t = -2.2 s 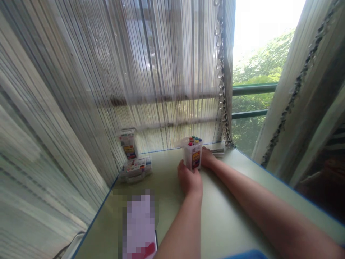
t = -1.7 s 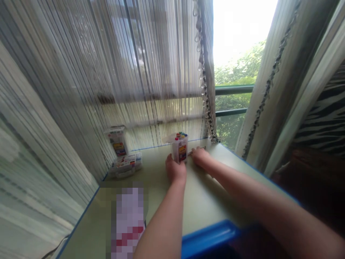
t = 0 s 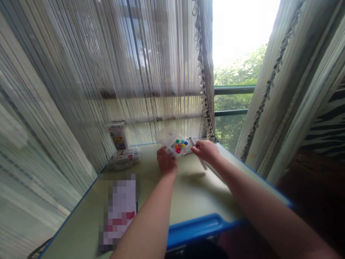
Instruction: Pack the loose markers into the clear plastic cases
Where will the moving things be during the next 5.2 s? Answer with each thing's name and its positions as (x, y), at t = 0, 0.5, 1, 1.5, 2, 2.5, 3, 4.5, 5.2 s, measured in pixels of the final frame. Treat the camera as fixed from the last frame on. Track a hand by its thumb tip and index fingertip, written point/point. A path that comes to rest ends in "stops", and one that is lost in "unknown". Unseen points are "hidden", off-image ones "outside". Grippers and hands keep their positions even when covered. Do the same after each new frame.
white marker with dark green cap: (198, 155) (202, 147) (191, 149) (189, 148) (187, 146) (183, 147) stops
white marker with purple cap: (188, 153) (188, 153) hidden hidden hidden hidden hidden (189, 161) (191, 162)
right hand: (194, 149)/(197, 153) (197, 149)/(198, 146) (190, 151)/(188, 149) (189, 150)/(186, 146) (188, 148)/(188, 143) (187, 150)/(183, 145) (193, 144)/(189, 140) (192, 158)/(186, 158) (194, 158)/(189, 159)

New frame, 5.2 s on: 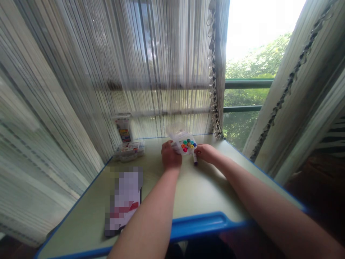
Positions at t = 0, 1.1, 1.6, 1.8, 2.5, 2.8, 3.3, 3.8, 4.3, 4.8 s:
white marker with purple cap: (195, 158) (193, 159) (195, 157) (205, 139) (205, 139) (202, 138) (192, 141) stops
white marker with light blue cap: hidden hidden hidden (219, 169) hidden hidden hidden (219, 167) (213, 166) (209, 166)
right hand: (198, 153)/(193, 154) (199, 152)/(194, 154) (198, 155)/(192, 155) (198, 138)/(197, 138) (196, 138)/(198, 136) (194, 139)/(199, 138) (193, 140)/(191, 138) (204, 155)/(212, 156) (205, 158)/(201, 151) (203, 156)/(201, 155)

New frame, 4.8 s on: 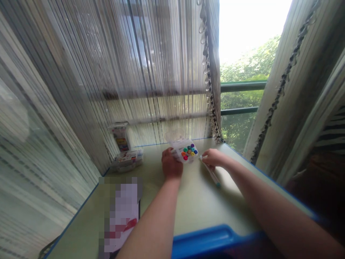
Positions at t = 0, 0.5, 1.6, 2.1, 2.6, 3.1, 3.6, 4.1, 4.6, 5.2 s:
white marker with light blue cap: (211, 172) (205, 168) (213, 167) (211, 166) (210, 162) (205, 150) (220, 129) (204, 147) (191, 152) (181, 149)
right hand: (204, 161)/(202, 160) (201, 156)/(203, 155) (205, 162)/(204, 163) (201, 160)/(203, 162) (203, 157)/(199, 158) (202, 146)/(201, 144) (213, 129)/(219, 127) (198, 148)/(206, 141) (191, 151)/(188, 149) (194, 150)/(191, 136)

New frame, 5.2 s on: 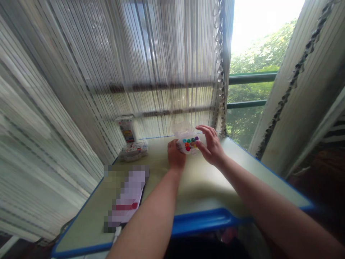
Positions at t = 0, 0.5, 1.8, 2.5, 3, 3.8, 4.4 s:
clear plastic marker case: (189, 142) (188, 143) (190, 143) (190, 143) (192, 143) (196, 148) (195, 152)
white marker with dark green cap: (192, 140) hidden hidden (194, 139) (194, 137) (198, 132) hidden
white marker with purple cap: (197, 138) hidden hidden (198, 138) (198, 135) (202, 132) hidden
white marker with light blue cap: (184, 140) (183, 141) (186, 140) (185, 140) (184, 138) (188, 134) hidden
left hand: (182, 147)/(180, 142) (182, 146)/(180, 142) (185, 146)/(182, 143) (185, 146)/(183, 143) (192, 146)/(187, 144) (202, 152)/(193, 137) (186, 137)/(192, 135)
right hand: (196, 142)/(194, 128) (187, 152)/(184, 142) (193, 141)/(190, 142) (193, 143)/(191, 130) (189, 156)/(193, 129) (193, 148)/(189, 143) (193, 143)/(190, 139)

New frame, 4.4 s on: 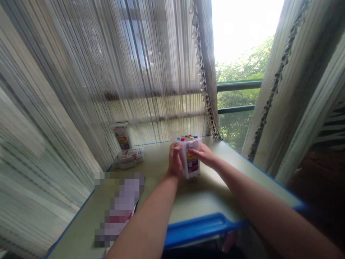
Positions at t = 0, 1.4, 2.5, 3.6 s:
left hand: (181, 143)/(186, 141) (176, 137)/(184, 137) (176, 137)/(177, 131) (186, 141)/(185, 134)
right hand: (187, 149)/(185, 144) (185, 151)/(184, 149) (184, 152)/(189, 146) (192, 143)/(193, 134)

